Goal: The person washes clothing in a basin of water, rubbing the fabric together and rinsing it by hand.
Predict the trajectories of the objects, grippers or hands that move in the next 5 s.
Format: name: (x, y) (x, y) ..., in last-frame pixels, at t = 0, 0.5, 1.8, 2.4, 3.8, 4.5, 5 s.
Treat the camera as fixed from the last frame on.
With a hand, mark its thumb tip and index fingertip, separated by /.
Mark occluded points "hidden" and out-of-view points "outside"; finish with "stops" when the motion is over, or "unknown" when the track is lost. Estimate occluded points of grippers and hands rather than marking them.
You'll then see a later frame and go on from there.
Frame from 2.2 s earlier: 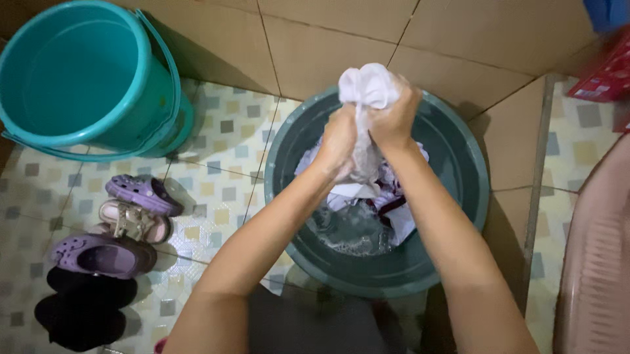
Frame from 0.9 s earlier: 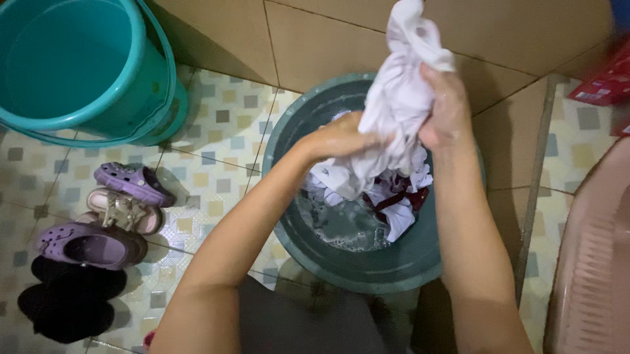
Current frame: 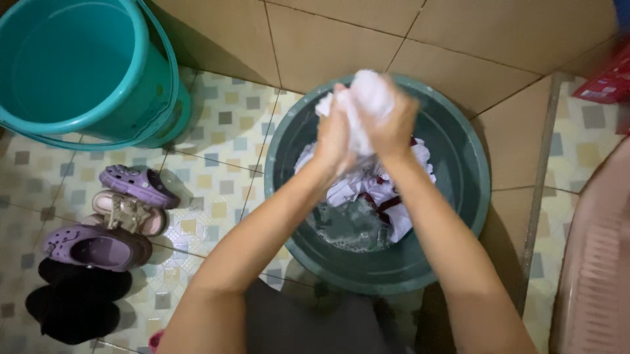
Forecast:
white garment: (358, 126) (362, 122) (365, 128) (344, 129) (360, 122) (368, 134) (368, 143)
left hand: (340, 83)/(358, 91) (349, 80)/(360, 81) (352, 72)/(368, 78) (340, 78)/(358, 98) (352, 61)/(368, 59) (341, 103)/(325, 86) (354, 133)/(358, 124)
right hand: (348, 104)/(360, 90) (361, 98)/(371, 95) (374, 79)/(378, 80) (335, 135)/(339, 118) (387, 100)/(397, 86) (406, 122)/(389, 97) (385, 123)/(368, 104)

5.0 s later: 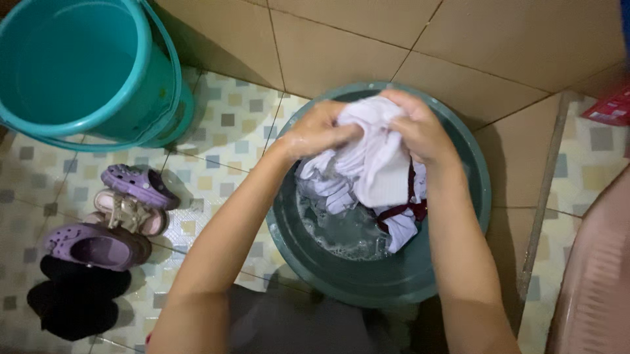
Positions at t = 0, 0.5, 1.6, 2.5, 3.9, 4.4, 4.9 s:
white garment: (368, 149) (362, 133) (350, 146) (360, 151) (374, 126) (361, 135) (343, 136)
left hand: (354, 139)/(358, 129) (325, 89)/(339, 78) (344, 94)/(366, 100) (348, 93)/(362, 111) (345, 82)/(363, 81) (357, 96)/(367, 92) (354, 93)/(361, 91)
right hand: (387, 129)/(369, 109) (411, 131)/(395, 94) (331, 125)/(344, 128) (343, 118)/(352, 116) (424, 102)/(408, 76) (353, 104)/(369, 105) (341, 128)/(351, 117)

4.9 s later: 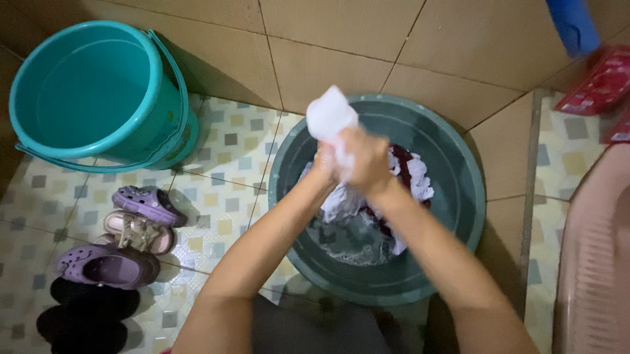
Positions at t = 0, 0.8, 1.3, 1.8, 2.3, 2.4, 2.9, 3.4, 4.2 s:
white garment: (340, 148) (355, 139) (364, 128) (330, 147) (358, 132) (356, 128) (335, 142) (375, 126) (342, 124)
left hand: (348, 109)/(354, 107) (344, 96)/(361, 91) (330, 88)/(357, 85) (329, 100)/(337, 96) (346, 100)/(354, 105) (345, 97)/(353, 101) (335, 100)/(345, 97) (344, 121)/(359, 123) (352, 110)/(352, 106)
right hand: (337, 139)/(346, 129) (377, 135)/(379, 92) (401, 91)/(379, 88) (339, 140)/(352, 135) (346, 126)/(359, 122) (357, 113)/(363, 116) (334, 142)/(352, 136) (414, 68)/(382, 60) (368, 118)/(375, 109)

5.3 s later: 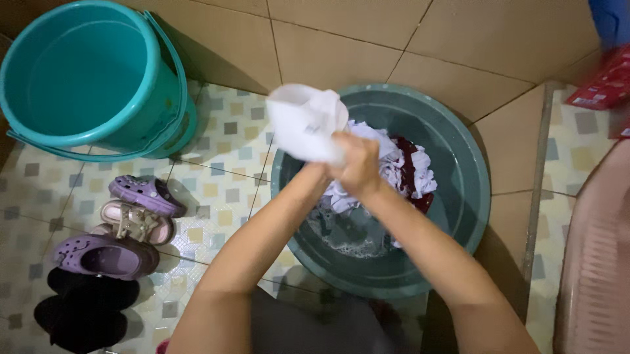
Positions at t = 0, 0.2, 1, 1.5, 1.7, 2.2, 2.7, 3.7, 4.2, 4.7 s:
white garment: (325, 140) (355, 116) (375, 116) (385, 118) (387, 117) (379, 148) (377, 147) (376, 134) (366, 143) (350, 144)
left hand: (347, 110)/(351, 103) (355, 105)/(358, 98) (365, 100)/(373, 100) (368, 106)/(376, 86) (355, 103)/(365, 73) (385, 128)/(395, 113) (371, 100)/(394, 87) (371, 118)/(370, 101) (364, 102)/(346, 100) (339, 90)/(348, 116)
right hand: (331, 145)/(342, 134) (345, 118)/(350, 116) (394, 84)/(392, 84) (437, 86)/(415, 66) (442, 85)/(425, 64) (418, 96)/(405, 67) (405, 95)/(400, 80) (417, 75)/(420, 60) (378, 88)/(399, 82) (340, 135)/(354, 134)

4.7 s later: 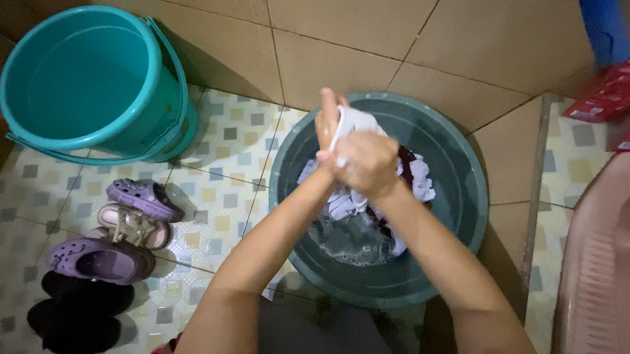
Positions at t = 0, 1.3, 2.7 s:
white garment: (352, 148) (355, 149) (362, 164)
left hand: (342, 94)/(350, 120) (340, 99)/(353, 117) (356, 112)/(363, 127)
right hand: (343, 138)/(357, 137) (336, 136)/(342, 139) (364, 107)/(370, 128)

